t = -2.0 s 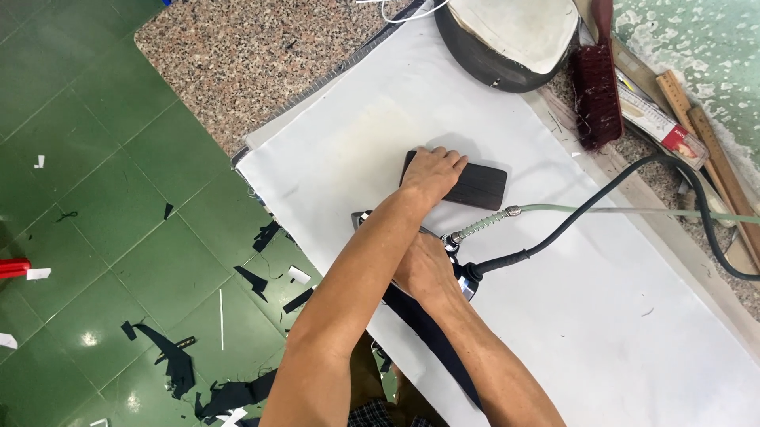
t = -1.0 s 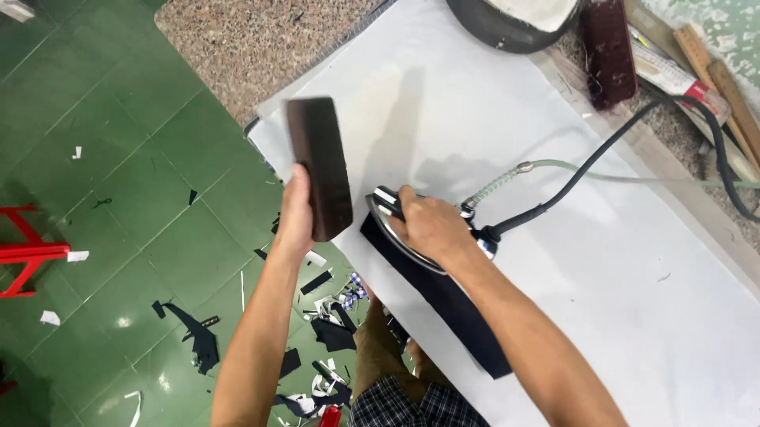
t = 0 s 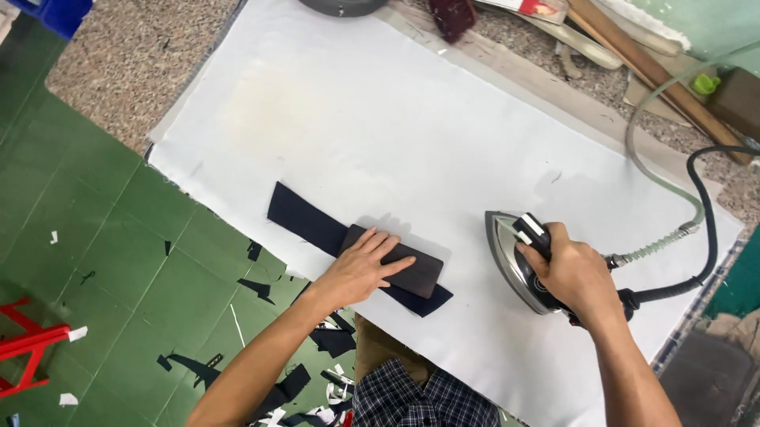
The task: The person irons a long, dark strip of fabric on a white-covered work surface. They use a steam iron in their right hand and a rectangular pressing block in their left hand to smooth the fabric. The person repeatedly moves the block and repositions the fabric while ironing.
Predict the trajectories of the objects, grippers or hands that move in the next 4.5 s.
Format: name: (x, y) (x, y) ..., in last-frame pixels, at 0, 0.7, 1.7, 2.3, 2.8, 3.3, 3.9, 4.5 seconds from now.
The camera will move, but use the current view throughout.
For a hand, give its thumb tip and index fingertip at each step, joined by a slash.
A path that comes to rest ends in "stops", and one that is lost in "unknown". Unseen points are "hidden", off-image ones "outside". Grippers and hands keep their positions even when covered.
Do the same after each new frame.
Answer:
black and silver steam iron: (541, 267) (537, 262) (487, 276) (469, 286) (439, 292) (442, 291) (418, 277) (397, 273)
dark rectangular pressing block: (392, 260) (336, 149) stops
long dark navy fabric strip: (354, 247) (360, 255) (320, 222) (317, 226) stops
left hand: (388, 282)/(412, 261) (291, 199)/(256, 196) (373, 223)/(369, 186) (390, 300)/(398, 277) (389, 305)/(396, 281) (387, 310)/(392, 284) (379, 311)/(381, 286) (365, 306)/(364, 282)
right hand: (523, 251)/(544, 240) (519, 246)/(548, 241) (474, 258)/(504, 261) (467, 276)/(480, 256) (416, 292)/(441, 275) (419, 303)/(441, 280) (393, 286)/(421, 269) (374, 269)/(403, 263)

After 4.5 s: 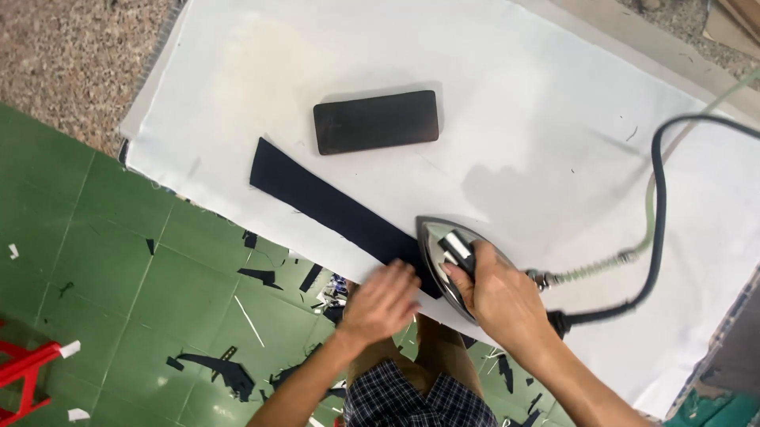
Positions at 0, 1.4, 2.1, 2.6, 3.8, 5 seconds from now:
black and silver steam iron: (473, 272) (575, 323) (618, 270) (613, 266) (534, 289) (530, 283)
dark rectangular pressing block: (376, 122) (438, 259) (436, 233) (440, 176) stops
left hand: (421, 304)/(418, 279) (428, 280)/(455, 253) (427, 256)/(456, 226) (456, 300)/(450, 271) (462, 313)/(450, 275) (435, 318)/(433, 286)
right hand: (447, 272)/(474, 258) (540, 348)/(553, 329) (606, 325)/(651, 292) (625, 309)/(668, 269) (498, 310)/(518, 273) (491, 305)/(508, 270)

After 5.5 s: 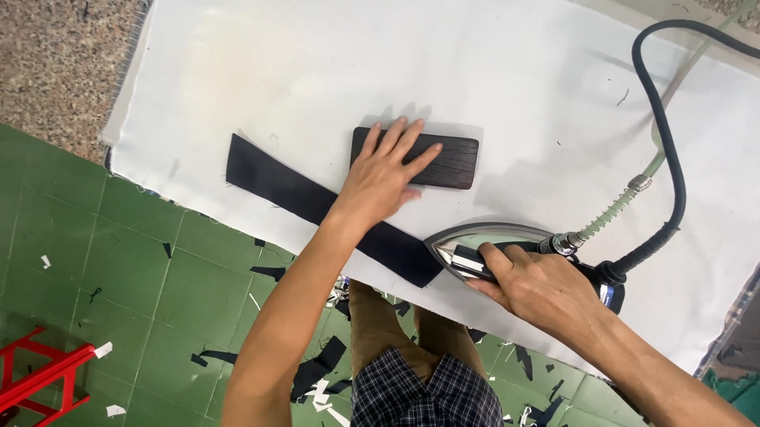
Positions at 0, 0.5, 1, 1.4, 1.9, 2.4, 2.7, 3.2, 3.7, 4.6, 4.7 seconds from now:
black and silver steam iron: (513, 263) (514, 266) (612, 270) (624, 267) (621, 269) (624, 267) (621, 268) (621, 266) (539, 288) (457, 303) (454, 299)
dark rectangular pressing block: (414, 158) (388, 204) (411, 239) (411, 239) (413, 233) (445, 146) (445, 146) (445, 146) (445, 85) (438, 77) (438, 77)
long dark navy fabric strip: (330, 213) (330, 213) (330, 213) (330, 213) (330, 213) (330, 213) (330, 215) (345, 214) (364, 199) stops
left hand: (415, 193)/(436, 147) (396, 235)/(413, 194) (409, 262)/(437, 238) (409, 260)/(437, 239) (415, 252)/(443, 227) (405, 248)/(414, 224) (358, 250)/(357, 203) (396, 244)/(366, 190) (423, 136)/(441, 102) (404, 268)/(442, 230) (404, 268)/(442, 230)
right hand: (476, 284)/(485, 251) (477, 295)/(481, 261) (613, 272)/(637, 236) (638, 327)/(676, 283) (619, 247)/(655, 235) (618, 248)/(657, 233) (616, 249)/(656, 234) (617, 240)/(646, 235) (542, 273)/(565, 264) (447, 299)/(482, 290) (444, 291)/(476, 285)

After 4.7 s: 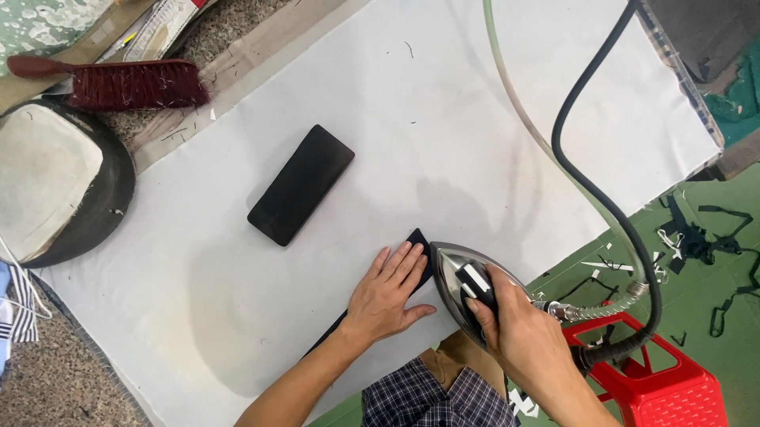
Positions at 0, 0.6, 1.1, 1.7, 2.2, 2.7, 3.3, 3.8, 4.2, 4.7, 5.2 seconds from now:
black and silver steam iron: (487, 299) (487, 288) (488, 284) (487, 279) (488, 275) (489, 281) (485, 273) stops
left hand: (437, 310)/(426, 257) (437, 308)/(425, 257) (423, 270)/(417, 233) (423, 267)/(415, 227) (420, 265)/(415, 228) (420, 264)/(415, 230) (420, 262)/(414, 229) (418, 261)/(413, 229) stops
right hand: (473, 305)/(489, 268) (461, 291)/(482, 261) (460, 287)/(480, 258) (457, 283)/(478, 254) (455, 281)/(479, 256) (460, 286)/(482, 262) (458, 283)/(479, 253) (457, 282)/(481, 256) (456, 283)/(483, 261) (457, 275)/(482, 259) (457, 275)/(482, 259)

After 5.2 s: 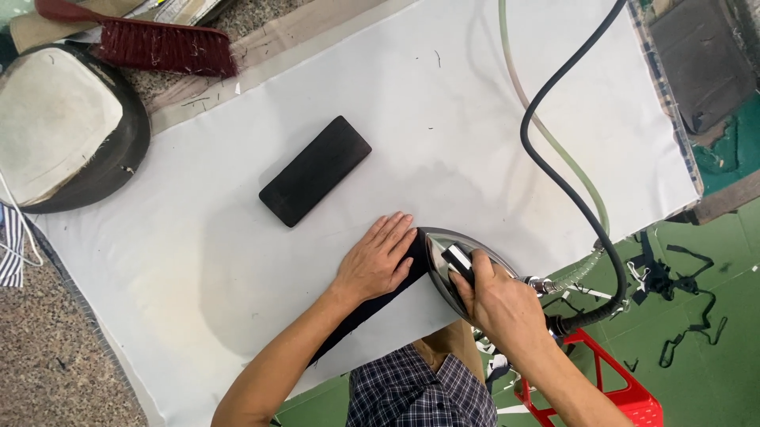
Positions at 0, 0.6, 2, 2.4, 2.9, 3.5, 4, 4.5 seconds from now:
black and silver steam iron: (479, 278) (543, 233) (566, 193) (499, 215) (473, 208) (522, 189) (563, 168) (564, 167)
long dark navy fabric strip: (355, 311) (355, 311) (346, 315) (347, 316) (347, 316) (346, 315) (427, 244) (357, 281)
left hand: (412, 258)/(416, 228) (409, 249)/(410, 220) (465, 271)/(425, 246) (464, 271)/(427, 248) (460, 276)/(429, 253) (402, 277)/(365, 261) (434, 259)/(430, 268) (299, 327)/(311, 343)
right hand: (453, 277)/(477, 266) (533, 221)/(547, 200) (558, 186)/(562, 157) (485, 216)/(486, 183) (454, 241)/(465, 209) (511, 196)/(517, 163) (593, 219)/(613, 150) (608, 203)/(605, 150)

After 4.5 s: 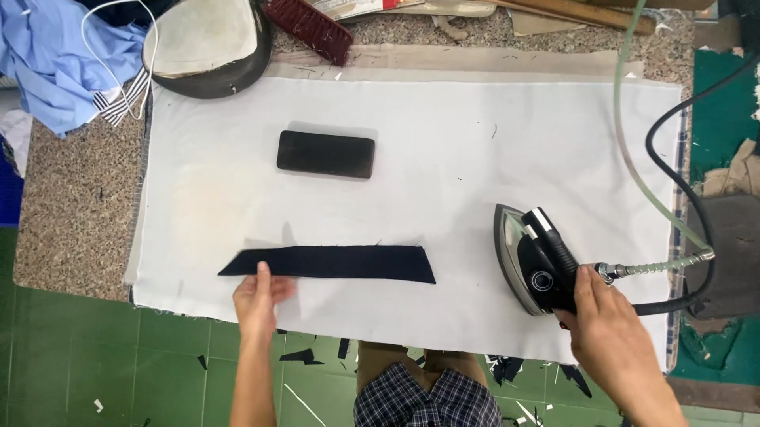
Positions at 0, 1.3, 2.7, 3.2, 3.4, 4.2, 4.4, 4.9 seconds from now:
black and silver steam iron: (540, 263) (457, 319) (452, 277) (441, 277) (440, 281) (438, 290) stops
dark rectangular pressing block: (325, 154) (325, 154) (325, 154) (309, 162) (292, 176) (255, 245) (293, 271) (239, 244)
left hand: (268, 265)/(268, 284) (405, 308)/(420, 268) (402, 292)/(402, 255) (322, 185)/(330, 156) (296, 203)/(294, 176) (275, 268)/(254, 243) (301, 296)/(288, 271) (365, 303)/(359, 278)
right hand: (561, 313)/(580, 268) (447, 320)/(472, 302) (430, 277)/(458, 269) (426, 264)/(449, 253) (426, 264)/(445, 244) (420, 271)/(447, 254) stops

